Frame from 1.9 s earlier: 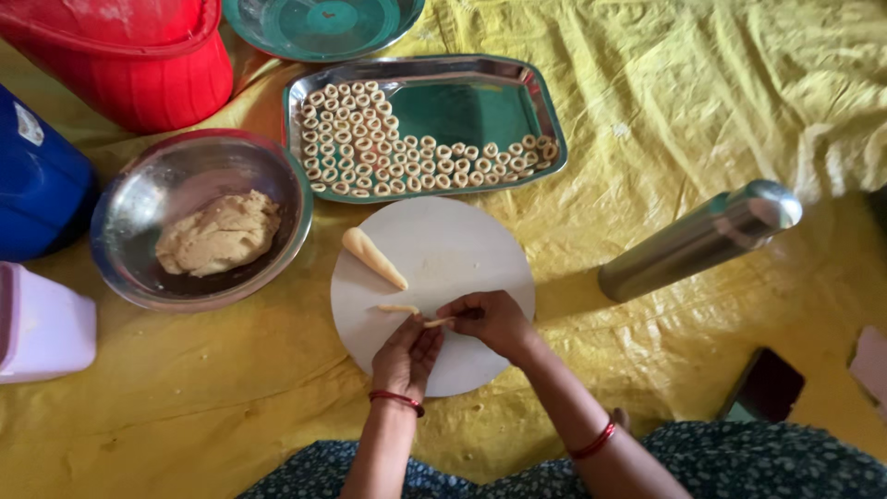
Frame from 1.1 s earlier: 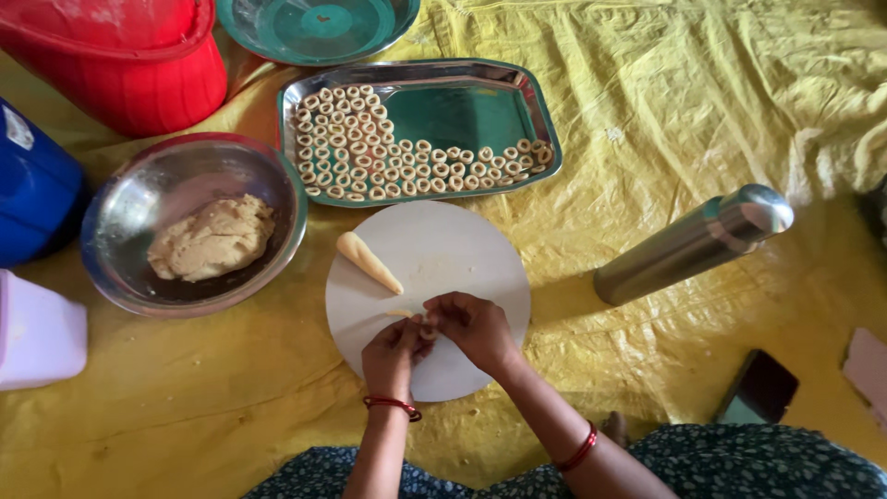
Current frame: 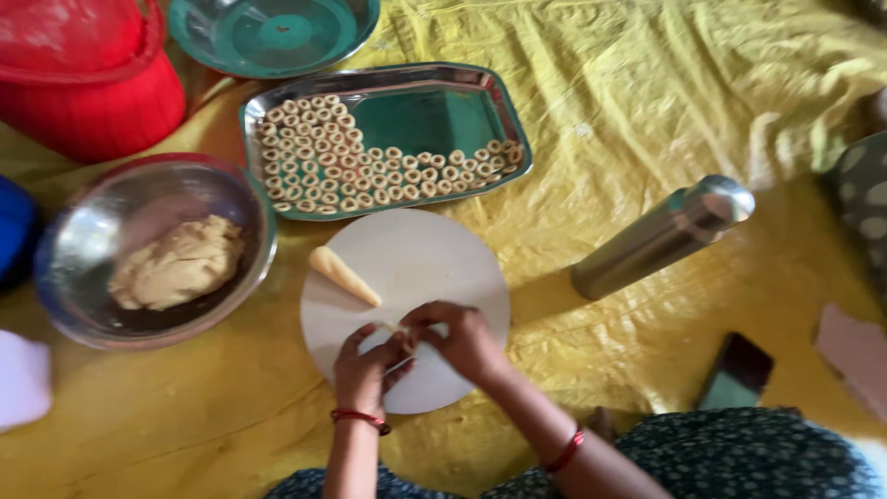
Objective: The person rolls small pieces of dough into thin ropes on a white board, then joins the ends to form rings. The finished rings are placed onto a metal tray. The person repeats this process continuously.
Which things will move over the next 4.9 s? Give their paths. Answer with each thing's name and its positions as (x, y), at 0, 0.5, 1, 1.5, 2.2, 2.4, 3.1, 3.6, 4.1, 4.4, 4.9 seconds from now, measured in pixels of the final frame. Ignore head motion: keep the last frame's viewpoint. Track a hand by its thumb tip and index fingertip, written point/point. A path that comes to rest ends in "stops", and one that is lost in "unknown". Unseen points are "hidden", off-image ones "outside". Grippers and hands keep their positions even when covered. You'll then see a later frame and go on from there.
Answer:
small dough ring: (407, 340) (409, 346) (407, 351) (406, 345) (409, 337) (409, 342) (411, 336) (413, 342) (410, 341) (410, 333) (425, 317)
thin dough rope: (389, 327) (391, 335) (391, 321) (390, 308) (385, 310) (388, 312) (389, 310) (387, 308) (388, 309) (388, 304) (384, 310)
left hand: (395, 337)/(375, 326) (390, 335)/(384, 322) (398, 344)/(388, 321) (390, 337)/(393, 324) (410, 344)/(392, 314) (412, 345)/(398, 311) (394, 334)/(386, 309) (398, 338)/(392, 312) (395, 331)/(393, 308) (415, 340)/(395, 308) (393, 336)/(373, 308)
right hand: (416, 332)/(408, 318) (413, 339)/(398, 331) (414, 332)/(405, 326) (429, 309)/(410, 281) (414, 340)/(405, 328) (414, 345)/(404, 334) (417, 335)/(407, 314) (412, 342)/(413, 341) (410, 343)/(407, 329) (413, 331)/(408, 320) (427, 310)/(421, 297)

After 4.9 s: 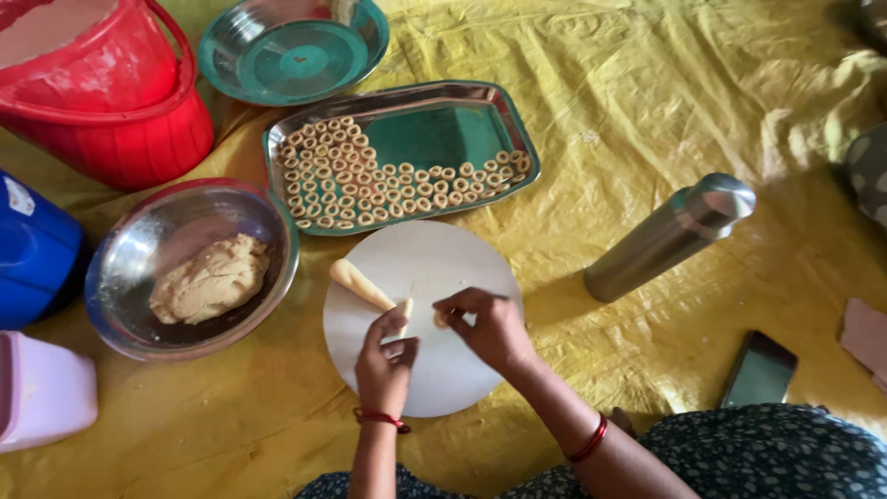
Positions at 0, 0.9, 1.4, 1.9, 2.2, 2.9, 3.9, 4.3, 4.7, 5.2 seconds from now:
small dough ring: (442, 317) (465, 195) (473, 157) stops
thin dough rope: (406, 316) (414, 329) (414, 329) (414, 329) (414, 329) (462, 306) hidden hidden hidden hidden
left hand: (415, 340)/(396, 314) (386, 349)/(390, 341) (385, 348)/(389, 339) (386, 348)/(392, 341) (382, 354)/(385, 343) (392, 382)/(400, 367) (388, 349)/(397, 338) (398, 334)/(392, 318) (389, 329)/(392, 316) (386, 325)/(393, 314)
right hand: (446, 314)/(440, 301) (492, 146)/(494, 119) (486, 152)/(469, 156) (505, 153)/(488, 142) (470, 302)/(448, 305) (485, 307)/(473, 300) (426, 370)/(437, 308) (423, 374)/(434, 311) (416, 366)/(435, 301) (419, 354)/(435, 297)

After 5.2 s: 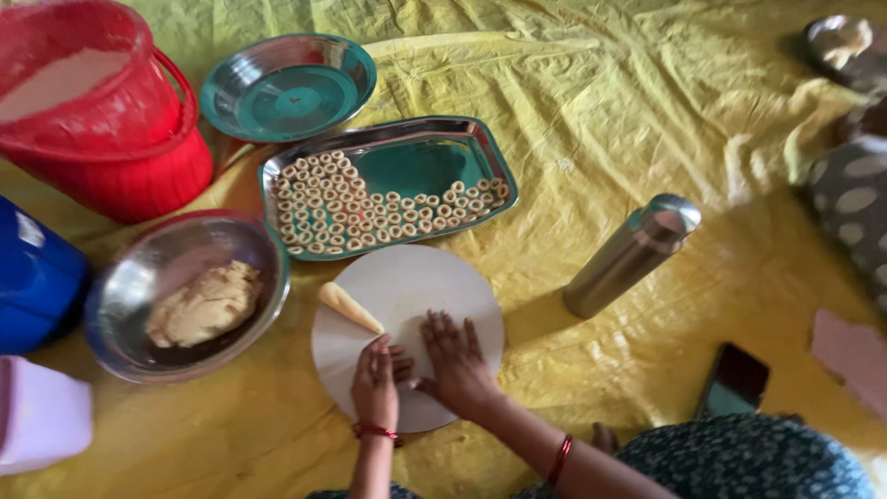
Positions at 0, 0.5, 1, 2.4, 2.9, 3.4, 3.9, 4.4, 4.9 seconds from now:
right hand: (414, 377)/(429, 321) (412, 406)/(433, 344) (409, 427)/(434, 355) (415, 398)/(440, 331) (419, 409)/(452, 343) (418, 417)/(448, 346) (408, 411)/(418, 343) (426, 369)/(428, 322) (463, 334)/(459, 326)

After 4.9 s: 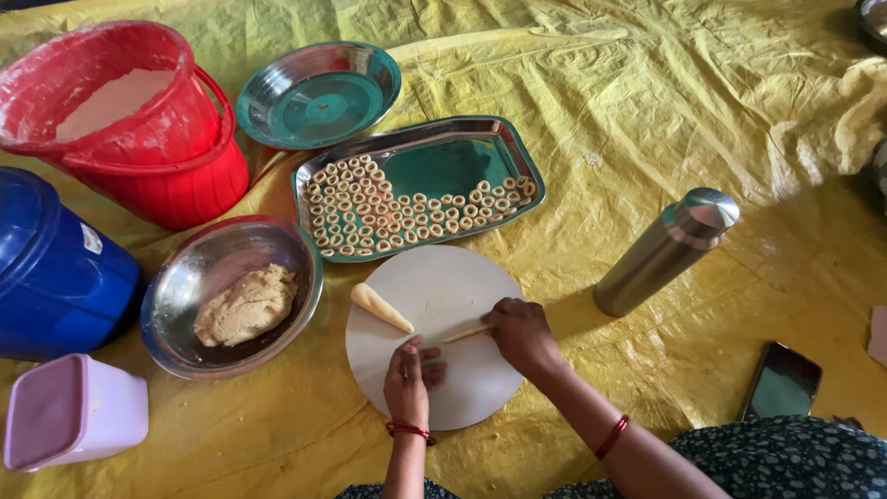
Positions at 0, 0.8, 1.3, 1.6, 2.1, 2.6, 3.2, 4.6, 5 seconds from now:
thin dough rope: (467, 333) (480, 332) (461, 358) (457, 374) (454, 352) (459, 360) (458, 354) stops
left hand: (409, 348)/(422, 340) (446, 358)/(448, 340) (440, 377)/(432, 369) (434, 385)/(436, 388) (433, 379)/(425, 339) (452, 386)/(446, 352) (441, 378)/(445, 340) (436, 387)/(439, 351) (436, 378)/(438, 349)
right hand: (490, 331)/(485, 323) (494, 316)/(495, 295) (486, 348)/(478, 333) (480, 373)/(470, 359) (494, 349)/(465, 331) (472, 376)/(462, 344) (489, 382)/(462, 341) (485, 389)/(463, 350) (485, 373)/(471, 334)

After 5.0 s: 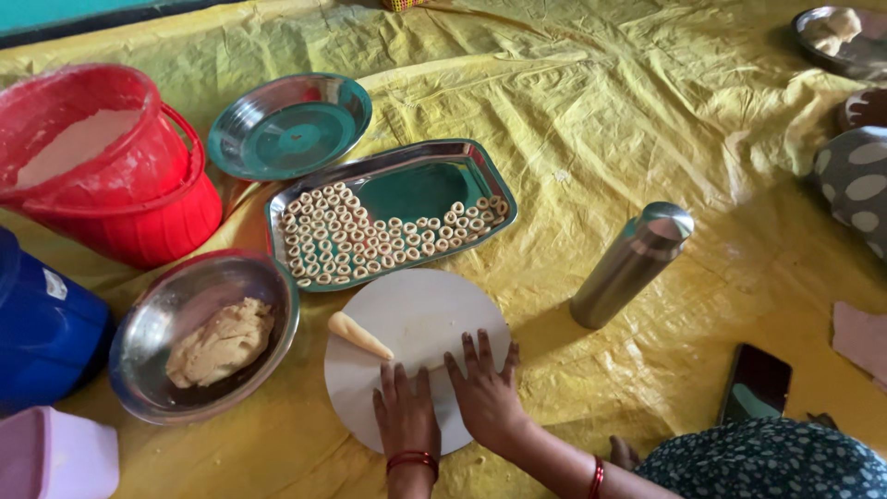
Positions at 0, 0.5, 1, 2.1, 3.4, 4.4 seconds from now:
left hand: (420, 396)/(420, 366) (416, 389)/(413, 368) (420, 390)/(412, 369) (401, 375)/(389, 356) (404, 379)/(421, 362) (371, 398)/(379, 377)
right hand: (468, 388)/(452, 349) (467, 339)/(454, 294) (460, 394)/(453, 372) (425, 390)/(408, 374) (447, 432)/(422, 335) (548, 272)/(524, 260)

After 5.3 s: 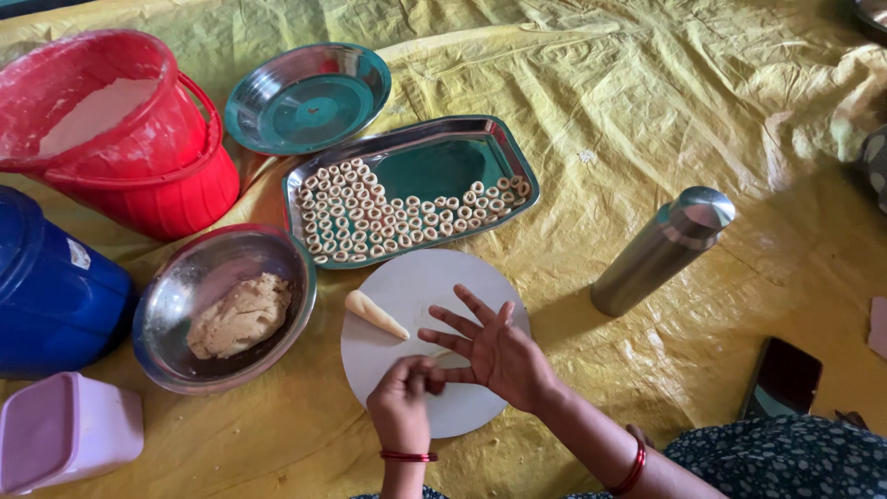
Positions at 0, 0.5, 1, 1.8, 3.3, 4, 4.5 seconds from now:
left hand: (422, 363)/(432, 361) (452, 371)/(439, 339) (435, 359)/(428, 347) (347, 376)/(358, 380) (433, 359)/(431, 358) (330, 401)/(338, 388) (370, 356)/(377, 344)
right hand: (515, 298)/(456, 287) (533, 284)/(462, 271) (486, 396)/(467, 282) (589, 244)/(568, 210) (511, 365)/(482, 269) (496, 302)/(531, 325) (409, 479)/(395, 416)

